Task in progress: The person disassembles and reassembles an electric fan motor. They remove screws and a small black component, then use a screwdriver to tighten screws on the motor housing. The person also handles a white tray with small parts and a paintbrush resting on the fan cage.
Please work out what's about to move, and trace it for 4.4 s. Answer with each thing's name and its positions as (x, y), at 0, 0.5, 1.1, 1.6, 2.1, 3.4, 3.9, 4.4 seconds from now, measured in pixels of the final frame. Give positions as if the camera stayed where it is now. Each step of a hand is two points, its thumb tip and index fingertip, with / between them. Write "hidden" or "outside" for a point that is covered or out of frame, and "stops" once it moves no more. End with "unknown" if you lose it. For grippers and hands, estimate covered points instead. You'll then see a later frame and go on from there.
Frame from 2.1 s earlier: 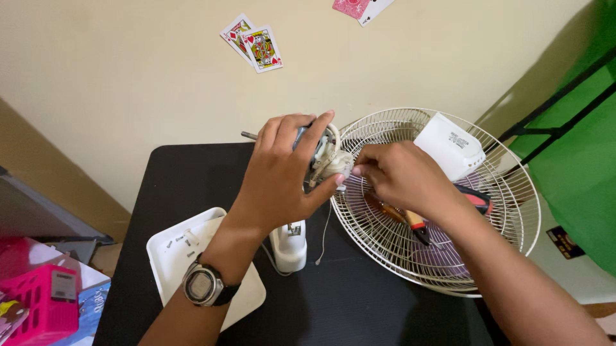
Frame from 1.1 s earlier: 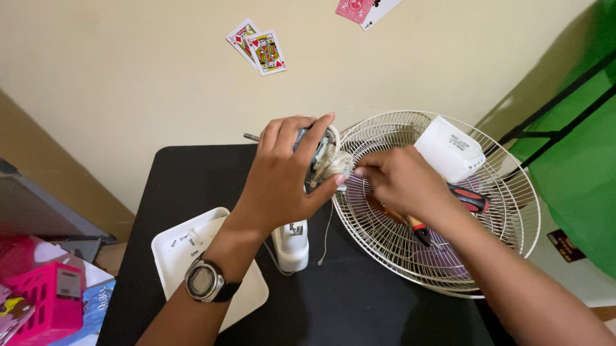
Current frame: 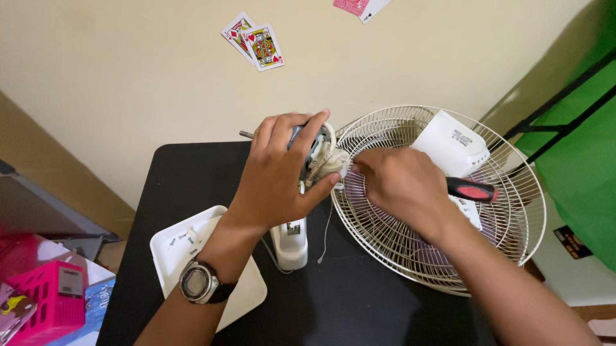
fan motor on white base: (321, 160) (322, 161) (303, 147) (306, 149) (309, 175) (301, 186) stops
red and black screwdriver: (452, 187) (458, 197) (415, 215) (402, 215) (397, 231) (365, 242) stops
left hand: (338, 174)/(323, 112) (339, 173)/(325, 110) (369, 199)/(368, 199) (373, 186)/(364, 180) (328, 190)/(327, 165) (307, 193)/(311, 170) stops
right hand: (364, 167)/(358, 165) (362, 170)/(362, 169) (382, 214)/(375, 206) (405, 223)/(402, 211) (388, 244)/(381, 204) (364, 254)/(347, 217) (369, 251)/(347, 211) (372, 250)/(348, 210)

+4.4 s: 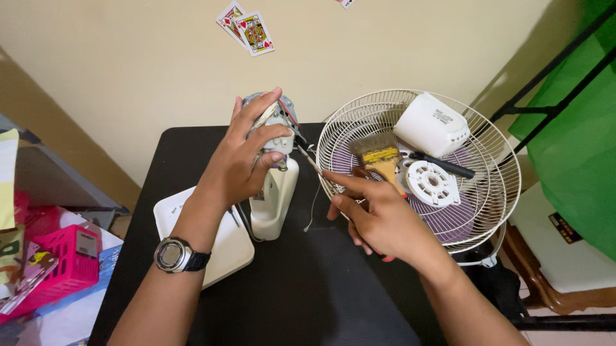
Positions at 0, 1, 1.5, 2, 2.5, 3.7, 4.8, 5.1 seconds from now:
red and black screwdriver: (337, 194) (339, 191) (339, 189) (341, 191) (342, 190) (356, 175) (353, 185) (345, 184)
right hand: (337, 201)/(320, 170) (336, 199)/(320, 170) (334, 199)/(323, 168) (337, 199)/(320, 172) (336, 198)/(321, 168) (337, 186)/(332, 158) (331, 166)/(319, 165) (335, 181)/(326, 163)

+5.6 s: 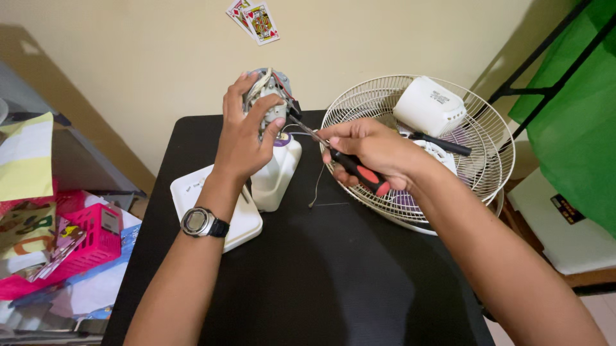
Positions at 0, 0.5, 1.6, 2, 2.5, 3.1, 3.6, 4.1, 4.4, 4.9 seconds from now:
red and black screwdriver: (345, 160) (345, 167) (358, 137) (380, 135) (393, 141) (387, 145) (389, 149) (403, 148) (381, 132) (382, 145)
left hand: (281, 120)/(279, 101) (282, 122)/(281, 103) (286, 121)/(284, 101) (286, 122)/(287, 101) (290, 121)/(290, 101) (291, 126)/(272, 66) stops
right hand: (327, 137)/(309, 141) (320, 140)/(311, 147) (334, 135)/(333, 131) (324, 127)/(326, 120) (329, 129)/(331, 129) (328, 136)/(325, 120) (329, 138)/(330, 136) (321, 127)/(324, 136) (320, 126)/(322, 122) (321, 132)/(323, 131)

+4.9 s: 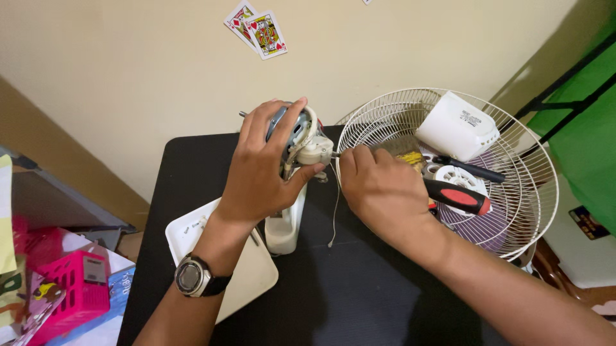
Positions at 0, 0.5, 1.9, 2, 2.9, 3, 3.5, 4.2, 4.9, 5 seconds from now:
fan motor on white base: (306, 151) (306, 152) (303, 154) (302, 154) (303, 152) (301, 150) (295, 147) stops
red and black screwdriver: (433, 189) (436, 182) (415, 188) (416, 184) (427, 189) (336, 159) (337, 184) (353, 216) stops
left hand: (327, 167)/(302, 101) (327, 168)/(301, 102) (323, 171)/(297, 102) (323, 170)/(297, 102) (323, 167)/(297, 99) (320, 166)/(296, 102) (295, 184)/(275, 135) (291, 176)/(262, 129) (280, 147)/(256, 106) (270, 145)/(250, 104)
right hand: (354, 170)/(357, 170) (360, 162)/(352, 162) (350, 174)/(352, 168) (353, 172)/(353, 166) (349, 161)/(352, 164) (350, 165)/(358, 173) (344, 190)/(346, 186) (340, 170)/(337, 157) (319, 162)/(318, 138) (319, 165)/(318, 143)

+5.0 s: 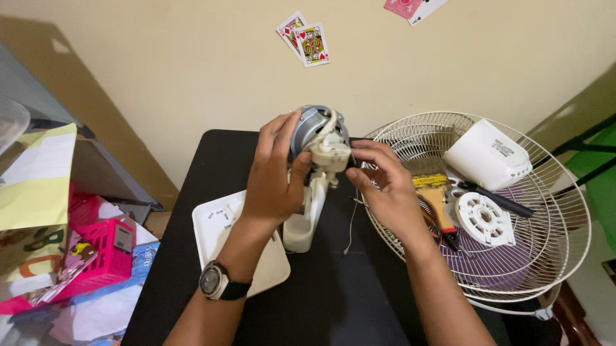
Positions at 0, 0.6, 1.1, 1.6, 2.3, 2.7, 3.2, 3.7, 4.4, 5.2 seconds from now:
fan motor on white base: (325, 154) (324, 153) (320, 153) (316, 152) (313, 150) (313, 150) (321, 148) (331, 158) (327, 158) (321, 157)
left hand: (309, 150)/(297, 110) (309, 201)/(268, 147) (314, 216)/(290, 186) (314, 216)/(289, 188) (317, 214)/(290, 190) (318, 214)/(292, 190) (314, 214)/(290, 185) (305, 202)/(296, 174) (302, 199)/(290, 175) (303, 201)/(290, 180)
right hand: (349, 174)/(351, 153) (339, 170)/(340, 113) (324, 172)/(337, 111) (313, 171)/(331, 111) (305, 170)/(330, 113) (304, 170)/(331, 113) (325, 170)/(341, 117) (338, 184)/(363, 119) (338, 176)/(341, 110) (326, 176)/(322, 122)

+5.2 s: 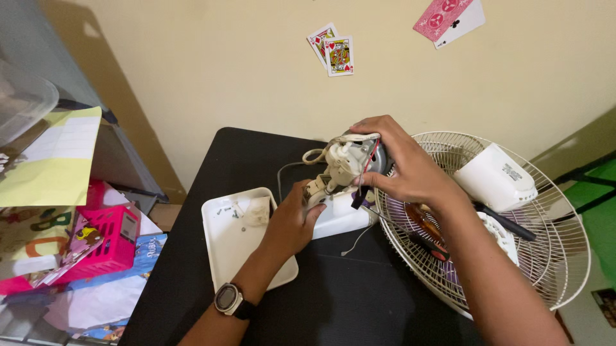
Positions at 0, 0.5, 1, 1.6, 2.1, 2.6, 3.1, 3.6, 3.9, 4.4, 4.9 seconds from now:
fan motor on white base: (346, 165) (340, 157) (336, 154) (335, 150) (352, 168) (356, 168) (356, 168) (351, 160) (346, 159) (345, 161) (342, 163)
left hand: (322, 207)/(309, 184) (326, 207)/(307, 180) (326, 207)/(306, 181) (327, 207)/(306, 181) (328, 207)/(309, 182) (320, 169)/(318, 154) (307, 167)/(312, 165) (310, 170)/(313, 161) (303, 167)/(310, 159) (298, 157)/(302, 160) (319, 191)/(301, 155)
right hand: (354, 185)/(355, 131) (342, 168)/(355, 125) (333, 163)/(354, 124) (330, 158)/(352, 124) (358, 186)/(353, 132) (372, 183)/(361, 131) (366, 184)/(363, 131) (358, 176)/(366, 127) (347, 173)/(362, 127) (345, 178)/(361, 130) (344, 179)/(362, 130)

